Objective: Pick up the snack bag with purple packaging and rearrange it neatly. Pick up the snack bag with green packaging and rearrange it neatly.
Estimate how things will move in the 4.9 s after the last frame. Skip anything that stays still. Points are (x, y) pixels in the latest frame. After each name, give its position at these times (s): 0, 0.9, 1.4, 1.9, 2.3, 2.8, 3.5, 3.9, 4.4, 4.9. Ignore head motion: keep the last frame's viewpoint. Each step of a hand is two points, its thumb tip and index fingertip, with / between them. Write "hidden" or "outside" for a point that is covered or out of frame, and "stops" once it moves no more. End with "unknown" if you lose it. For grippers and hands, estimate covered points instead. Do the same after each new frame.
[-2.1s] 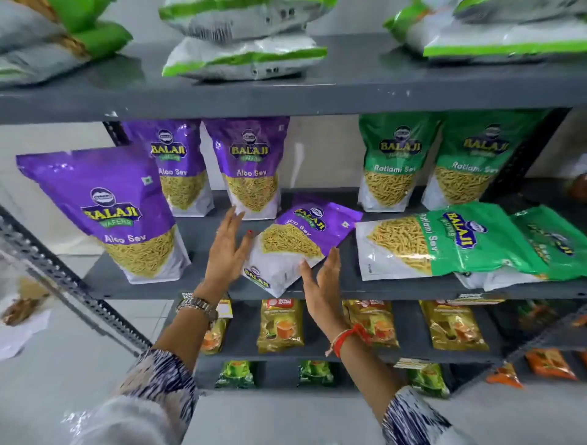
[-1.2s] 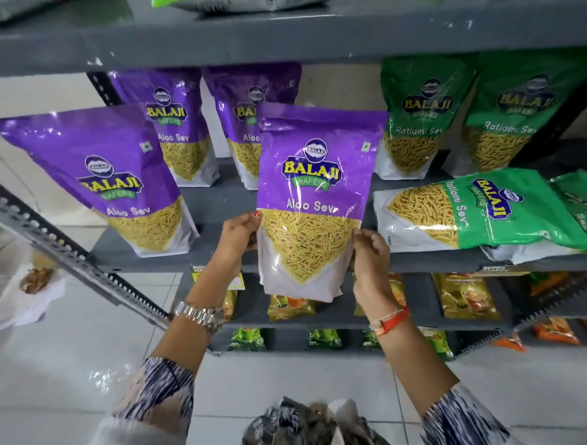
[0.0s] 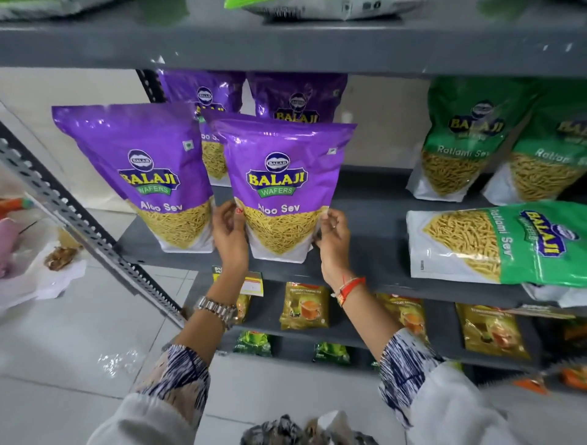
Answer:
purple Balaji Aloo Sev bag: (280, 188) (414, 239) stops
green Balaji Ratlami Sev bag: (509, 244) (509, 243) (518, 227) (556, 244) (496, 214) (470, 205) (483, 201) stops
left hand: (240, 211)/(236, 206) (494, 203)/(479, 214) (448, 216)/(451, 216) (455, 240)/(471, 247) (420, 219)/(436, 221) (411, 211)/(412, 204) (583, 218)/(577, 213) (575, 232)/(553, 234) (564, 274)/(569, 277) (583, 278)/outside
right hand: (321, 213)/(319, 211) (492, 281)/(498, 280) (565, 274)/(565, 280) outside (548, 237)/(549, 236) (519, 230)/(513, 223) outside outside outside outside

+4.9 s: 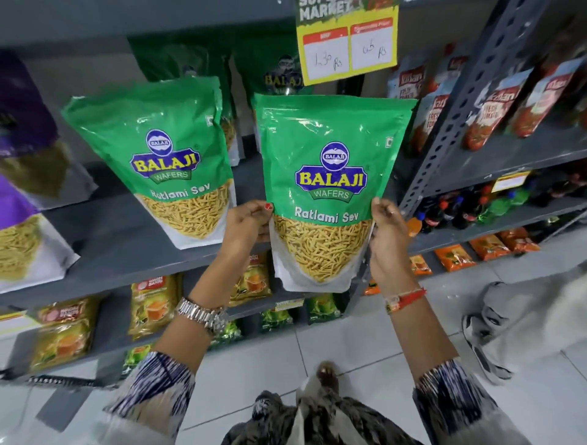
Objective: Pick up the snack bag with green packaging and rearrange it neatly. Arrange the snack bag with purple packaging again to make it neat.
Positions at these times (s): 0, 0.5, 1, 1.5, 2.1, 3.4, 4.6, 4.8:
purple Balaji Aloo Sev bag: (20, 239) (20, 239) (20, 239) (20, 239) (20, 239) (20, 239) outside outside
green Balaji Ratlami Sev bag: (170, 170) (170, 170) (170, 170) (170, 170) (174, 169) (219, 168) stops
green Balaji Ratlami Sev bag: (328, 197) (311, 141) (315, 144) (317, 145) (320, 143) (320, 143) (320, 143) hidden
left hand: (269, 209)/(276, 209) (264, 162)/(264, 157) (284, 162)/(288, 163) (284, 176)/(278, 175) (126, 198)/(135, 201) (43, 276)/(40, 268) outside outside
right hand: (370, 203)/(369, 206) (350, 136)/(346, 135) (349, 148)/(335, 150) (353, 159)/(349, 160) (211, 197)/(234, 190) (141, 259)/(152, 240) (9, 242)/(45, 222) (14, 262)/(28, 248)

